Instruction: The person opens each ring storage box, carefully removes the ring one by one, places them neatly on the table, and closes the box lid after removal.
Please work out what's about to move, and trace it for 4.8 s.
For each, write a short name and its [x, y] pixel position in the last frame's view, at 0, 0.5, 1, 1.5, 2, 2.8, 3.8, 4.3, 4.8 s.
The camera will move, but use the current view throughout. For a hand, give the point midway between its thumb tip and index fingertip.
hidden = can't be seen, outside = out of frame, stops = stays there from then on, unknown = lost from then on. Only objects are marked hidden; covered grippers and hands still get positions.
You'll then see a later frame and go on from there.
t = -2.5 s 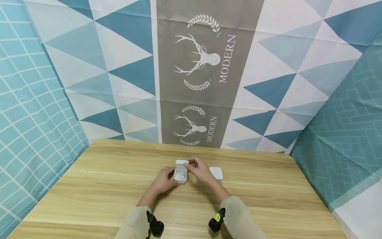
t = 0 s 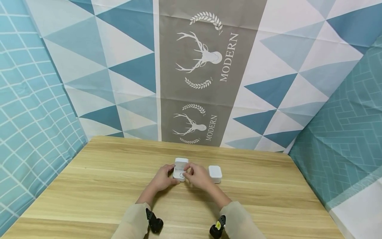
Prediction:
small metal ring: [181, 175] [181, 175] [181, 175] [182, 175] [182, 175] [182, 175] [183, 176] [181, 179] [179, 183]
right hand: [179, 174] [179, 174] [178, 175] [178, 176] [179, 176] [179, 172] [178, 175] [177, 177] [175, 182]

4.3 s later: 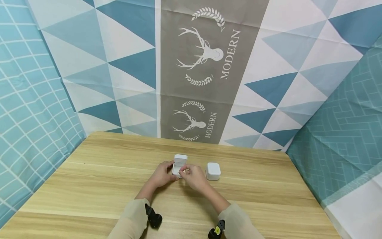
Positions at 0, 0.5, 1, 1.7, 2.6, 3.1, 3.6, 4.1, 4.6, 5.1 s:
small metal ring: [180, 175] [178, 179] [176, 184] [174, 187] [173, 190] stops
right hand: [176, 173] [174, 179] [173, 182] [171, 186] [170, 189] stops

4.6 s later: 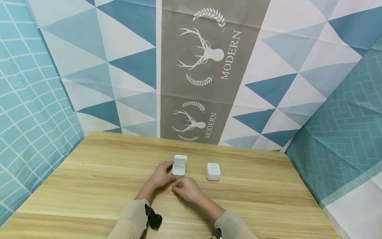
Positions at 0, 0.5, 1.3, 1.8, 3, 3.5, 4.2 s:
right hand: [168, 192] [170, 189] [177, 178] [180, 172] [183, 158] [181, 156] [178, 156]

